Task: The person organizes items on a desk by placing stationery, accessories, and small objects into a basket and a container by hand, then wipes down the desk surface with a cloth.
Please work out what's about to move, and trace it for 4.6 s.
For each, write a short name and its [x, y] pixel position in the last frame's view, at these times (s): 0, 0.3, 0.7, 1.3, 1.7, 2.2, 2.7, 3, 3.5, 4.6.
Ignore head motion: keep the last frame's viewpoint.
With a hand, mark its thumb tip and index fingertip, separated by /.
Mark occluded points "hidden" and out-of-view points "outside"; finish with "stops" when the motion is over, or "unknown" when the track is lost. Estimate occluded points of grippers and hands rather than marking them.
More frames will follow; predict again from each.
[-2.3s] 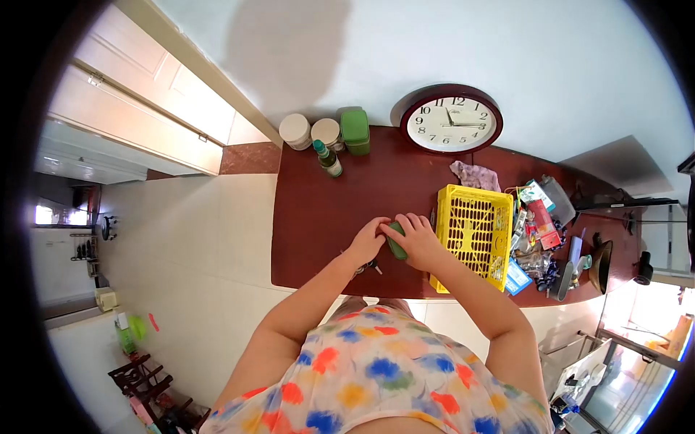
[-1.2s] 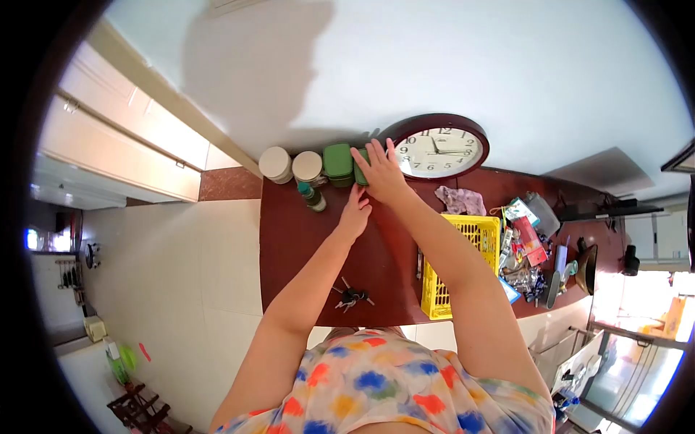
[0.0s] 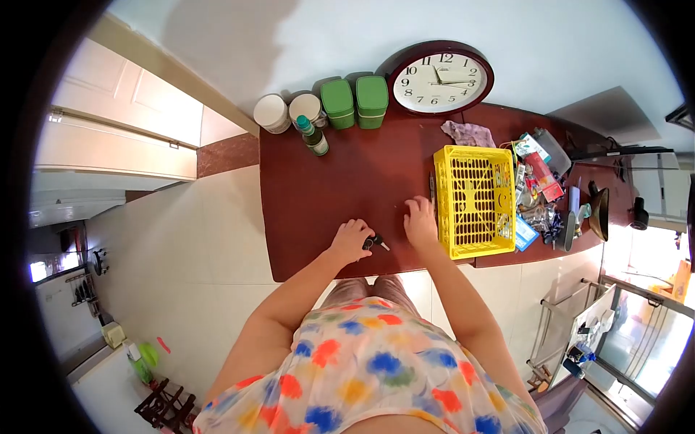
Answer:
bunch of keys: [372, 242] [371, 240] [367, 229] [356, 219] stops
slim gray pen-like tool: [432, 188] [433, 182] [418, 195] [455, 183] [435, 184] stops
yellow plastic basket: [476, 201] [476, 201] [476, 201] [476, 201] [477, 202] [412, 208] [394, 206] [384, 212] [378, 218] [429, 200]
pink cloth: [468, 135] [468, 135] [468, 135] [468, 135] [468, 135] [468, 141] [482, 114] [459, 133] [421, 142] [480, 208]
left hand: [369, 253]/[371, 237] [363, 234]/[364, 230] [362, 218]/[363, 212] [447, 209]/[434, 191] [449, 215]/[438, 196] [394, 240]/[380, 224] [377, 241]/[363, 228] [368, 247]/[355, 234] [363, 253]/[351, 241] [405, 217]/[394, 201]
right hand: [407, 215]/[409, 201] [424, 201]/[426, 189] [416, 203]/[424, 193] [458, 201]/[455, 187] [522, 188]/[522, 182] [466, 147]/[464, 134] [486, 116]/[488, 108] [465, 138]/[461, 125] [426, 145]/[418, 135] [482, 216]/[485, 200]

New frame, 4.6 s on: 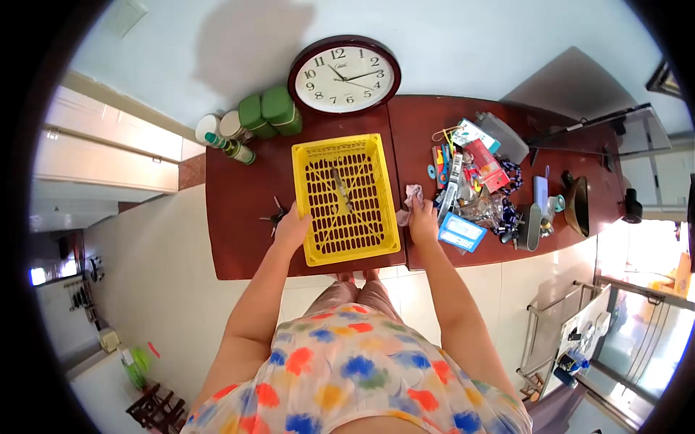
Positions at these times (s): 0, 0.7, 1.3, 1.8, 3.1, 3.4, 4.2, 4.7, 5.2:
yellow plastic basket: [345, 200] [366, 196] stops
pink cloth: [412, 205] [429, 227] stops
small dark blue case: hidden hidden [448, 194] [448, 187] [345, 174] [353, 169] stops
long narrow white box: [450, 190] [450, 190] [448, 187] [443, 179] [367, 185] [343, 184] stops
flat blue box: [462, 232] [464, 248] [463, 246] [463, 246] [463, 246] [463, 246] [463, 246] [462, 246] [475, 246]
left hand: [308, 216]/[301, 201] [326, 207]/[317, 186] [435, 209]/[435, 198] [449, 196]/[446, 178] [343, 189]/[340, 162] [329, 188]/[333, 170] [352, 195]/[355, 174] [442, 231]/[452, 222] [468, 244]/[477, 229]
right hand: [412, 214]/[414, 196] [459, 243]/[460, 237] [455, 208]/[461, 205] [452, 205]/[458, 201] [368, 207]/[372, 210] [354, 196]/[359, 198] [377, 194]/[372, 179] [462, 253]/[490, 242] [478, 252]/[485, 251]

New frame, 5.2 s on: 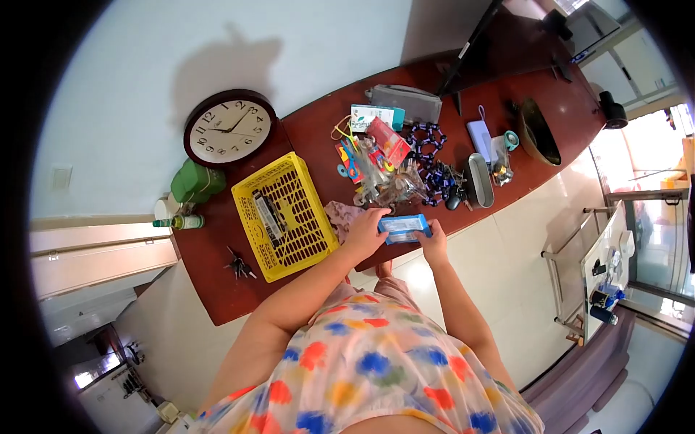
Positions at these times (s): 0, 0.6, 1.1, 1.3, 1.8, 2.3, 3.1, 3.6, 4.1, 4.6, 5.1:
pink cloth: [342, 219] [342, 219] [342, 219] [342, 219] [342, 219] [342, 219] [342, 219] [342, 219] [352, 229] stops
flat blue box: [404, 229] [340, 208] [303, 226] [280, 232] [242, 251] [248, 248] [299, 196] stops
red packet: [389, 141] [387, 140] [368, 144] [315, 183] [273, 214] [297, 198] [308, 222] stops
clear plastic ruler: hidden [401, 236] [401, 236] [401, 236] [401, 236] [401, 236] [401, 236] [401, 236] [388, 232] [399, 229] [406, 198]
left hand: [386, 232]/[389, 213] [337, 212]/[337, 204] [295, 232]/[285, 221] [272, 241]/[260, 226] [237, 262]/[222, 250] [242, 260]/[228, 246] [304, 215]/[290, 195] [303, 212]/[294, 191] [335, 215]/[338, 203] [370, 208]/[370, 198] [374, 179]/[358, 156]
right hand: [415, 232]/[423, 228] [398, 149]/[401, 142] [382, 161]/[374, 148] [331, 206]/[323, 188] [277, 234]/[275, 217] [295, 221]/[301, 200] [311, 236]/[302, 224] [328, 217]/[322, 208] [397, 241]/[397, 226] [410, 235]/[410, 229] [411, 221]/[417, 215]

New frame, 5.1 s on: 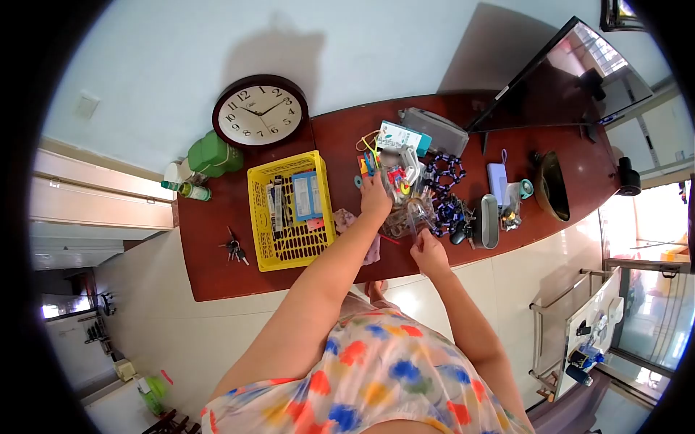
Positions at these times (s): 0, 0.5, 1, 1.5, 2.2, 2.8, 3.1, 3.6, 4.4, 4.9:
clear plastic ruler: [415, 222] [410, 223] [332, 195] [311, 185] [314, 188] stops
translucent plastic sleeve: [386, 182] [375, 185] [315, 201] [307, 184] [311, 189] stops
clear bag of tape rolls: [403, 177] [403, 177] [403, 177] [403, 177] [403, 177] [401, 173] [401, 168] [398, 180] [310, 219] [290, 246]
left hand: [388, 197]/[377, 171] [373, 198]/[368, 177] [319, 219]/[315, 207] [311, 197]/[308, 183] [315, 193]/[314, 176] [330, 199]/[331, 184] [329, 209]/[329, 196] [360, 199]/[353, 179] [293, 213]/[290, 200] [277, 249]/[278, 236]
right hand: [415, 245]/[422, 241] [407, 244]/[414, 239] [319, 215]/[326, 209] [306, 203]/[313, 177] [345, 212]/[345, 197] [386, 200]/[383, 193] [388, 191]/[388, 184] [417, 166]/[419, 164] [310, 223]/[307, 205] [293, 245]/[290, 236]

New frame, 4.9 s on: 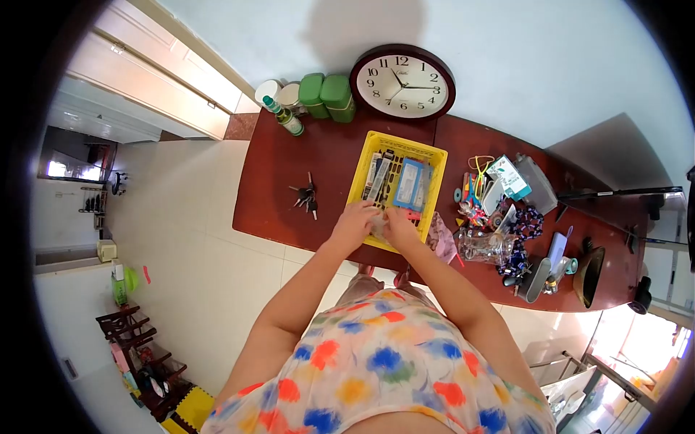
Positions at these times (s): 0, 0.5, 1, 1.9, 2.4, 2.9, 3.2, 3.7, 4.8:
clear bag of brown items: [484, 246] [484, 246] [484, 246] [478, 249] [498, 248] [494, 227] [481, 218] [420, 200] [392, 226]
left hand: [370, 224]/[377, 212] [372, 231]/[371, 226] [388, 229]/[388, 227] [457, 243]/[462, 236] [483, 250]/[501, 223] [490, 239]/[492, 222] [472, 230]/[471, 218] [368, 202]/[368, 190] [383, 232]/[392, 218]
right hand: [383, 226]/[385, 217] [384, 235]/[382, 233] [441, 235]/[441, 231] [486, 252]/[495, 253] [507, 250]/[519, 250] [513, 238]/[512, 228] [476, 236]/[479, 225] [433, 210]/[436, 195] [397, 240]/[395, 230]

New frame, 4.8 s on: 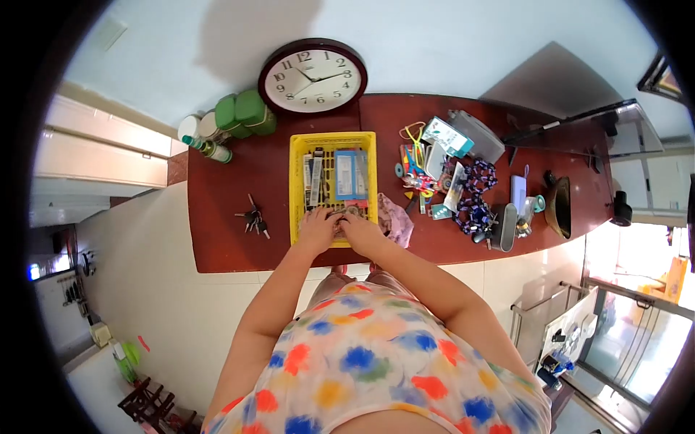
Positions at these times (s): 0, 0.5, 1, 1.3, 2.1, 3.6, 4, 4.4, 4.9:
small red tool: [422, 202] [422, 202] hidden hidden [415, 200] [316, 181] [330, 175] [319, 176] [321, 168]
white barcode packet: [454, 188] [454, 188] [454, 188] [454, 188] [458, 178] [339, 179] [346, 168] stops
left hand: [335, 230]/[338, 214] [359, 204]/[361, 194] [373, 202]/[376, 194] [392, 199]/[397, 185] [411, 182]/[407, 183] [330, 191]/[325, 180] [345, 186]/[343, 177] [330, 180]/[320, 169] [319, 191]/[312, 172]
right hand: [350, 234]/[345, 225] [408, 218]/[405, 213] [414, 188]/[413, 171] [419, 188]/[418, 176] [433, 188]/[438, 183] [349, 206]/[345, 190] [350, 204]/[346, 189] [335, 201]/[334, 184] [320, 184]/[330, 173]

